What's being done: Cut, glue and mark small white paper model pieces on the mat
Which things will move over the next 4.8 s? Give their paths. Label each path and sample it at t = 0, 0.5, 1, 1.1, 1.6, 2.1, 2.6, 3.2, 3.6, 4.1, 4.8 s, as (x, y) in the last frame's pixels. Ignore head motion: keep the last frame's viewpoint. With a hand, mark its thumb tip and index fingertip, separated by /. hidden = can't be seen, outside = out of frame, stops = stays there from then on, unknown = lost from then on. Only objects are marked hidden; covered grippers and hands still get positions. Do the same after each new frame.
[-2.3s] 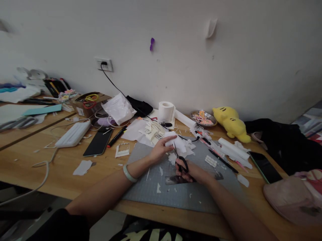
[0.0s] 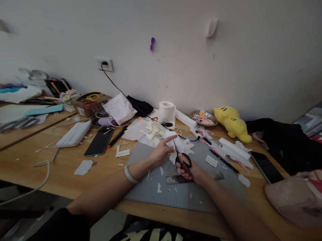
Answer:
left hand: (175, 152)/(178, 136) (175, 153)/(179, 137) (175, 153)/(179, 137) (175, 153)/(178, 137) (174, 154)/(179, 137) (174, 155)/(179, 138) (174, 154)/(178, 137) (172, 149)/(171, 132) (174, 152)/(174, 134) (176, 155)/(176, 136) (176, 155)/(177, 136)

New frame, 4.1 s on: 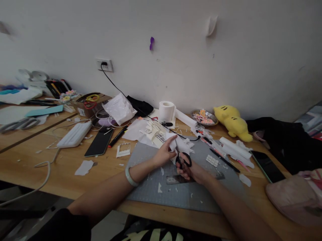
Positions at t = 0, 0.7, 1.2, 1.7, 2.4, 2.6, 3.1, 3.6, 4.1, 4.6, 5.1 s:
black-handled scissors: (181, 156) (181, 155) (181, 155) (183, 153) (185, 155) (187, 155) (189, 151) (186, 156) (184, 157) stops
left hand: (176, 154)/(177, 136) (176, 155)/(177, 136) (176, 155)/(178, 137) (175, 155)/(179, 137) (170, 147)/(171, 130) (174, 151)/(175, 136) (176, 155)/(179, 141) (169, 146)/(173, 131) (171, 155)/(180, 138) (170, 153)/(180, 139) (172, 156)/(183, 144)
right hand: (178, 152)/(178, 167) (180, 151)/(179, 166) (182, 149)/(179, 165) (184, 148)/(179, 165) (187, 151)/(184, 168) (189, 150)/(186, 167) (193, 143)/(187, 159) (188, 152)/(187, 168) (185, 153)/(184, 166) (183, 157)/(184, 163) (186, 155)/(184, 167)

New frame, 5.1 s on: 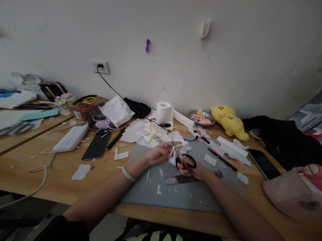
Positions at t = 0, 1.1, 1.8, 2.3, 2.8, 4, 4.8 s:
black-handled scissors: (182, 159) (185, 152) (187, 153) (192, 150) stops
white paper sheet: (176, 147) (162, 135) hidden hidden hidden hidden hidden
white hot glue gun: (201, 133) (201, 133) (201, 133) (201, 133) (201, 133) (196, 128) (197, 122)
left hand: (170, 157)/(181, 144) (156, 137)/(148, 125) (172, 149)/(168, 135) (182, 160)/(175, 138) (168, 150)/(172, 141) (162, 144)/(169, 139) (161, 142)/(163, 132)
right hand: (184, 155)/(182, 167) (187, 150)/(184, 162) (181, 155)/(181, 159) (181, 154)/(184, 152) (184, 154)/(187, 151) (199, 130)/(198, 135) (196, 133)/(195, 130)

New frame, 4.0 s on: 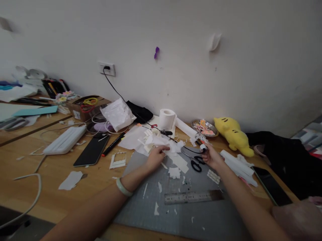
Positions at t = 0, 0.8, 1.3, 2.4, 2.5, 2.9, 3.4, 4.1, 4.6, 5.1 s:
white hot glue gun: (200, 141) (203, 135) (193, 146) (187, 152) (187, 152) (189, 151) (189, 152) (189, 150) (200, 140) (196, 143)
left hand: (162, 155)/(171, 150) (162, 152)/(165, 142) (165, 145)/(164, 143) (163, 142)/(165, 144) (162, 141)/(165, 145) (160, 140)/(163, 144) (161, 141)/(162, 141) (163, 142)/(164, 142) (164, 143)/(164, 141) (167, 154)/(167, 141)
right hand: (202, 142)/(201, 148) (200, 146)/(199, 143) (193, 155)/(195, 148) (193, 159)/(189, 154) (193, 159)/(189, 154) (195, 158)/(190, 152) (195, 159)/(191, 153) (188, 159)/(191, 154) (196, 146)/(199, 150) (200, 144)/(199, 152)

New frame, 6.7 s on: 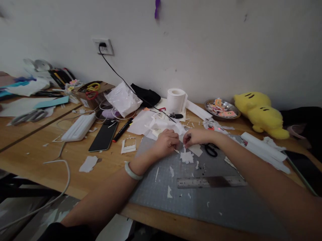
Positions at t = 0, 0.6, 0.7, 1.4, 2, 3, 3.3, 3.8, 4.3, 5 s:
left hand: (174, 143)/(176, 150) (173, 152)/(185, 154) (174, 152)/(185, 153) (175, 152)/(185, 152) (173, 154)/(182, 157) stops
right hand: (186, 148)/(184, 148) (185, 149)/(184, 149) (185, 149)/(183, 148) (185, 150)/(184, 150) (188, 148)/(185, 150) (193, 155)/(191, 155) (195, 158)/(188, 156) stops

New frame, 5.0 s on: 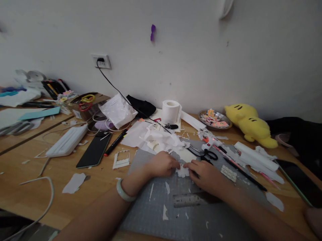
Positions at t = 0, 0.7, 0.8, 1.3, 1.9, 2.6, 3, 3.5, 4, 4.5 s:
small white scalloped paper model piece: (183, 171) (183, 172) (182, 172) (183, 171) (185, 169) (190, 159) stops
left hand: (170, 169)/(178, 170) (170, 168)/(179, 169) (170, 168)/(180, 168) (172, 165)/(174, 165) (180, 171)/(173, 170) (185, 163)/(177, 170) (189, 160)/(186, 162) (189, 159)/(185, 159) (188, 160)/(185, 161) (188, 159)/(183, 161)
right hand: (190, 171)/(184, 169) (191, 173)/(184, 169) (191, 172)/(183, 169) (193, 172)/(187, 168) (187, 179)/(187, 173) (198, 160)/(196, 162) (196, 161)/(196, 161) (195, 161)/(195, 166) (195, 162)/(195, 163) (196, 161)/(196, 163)

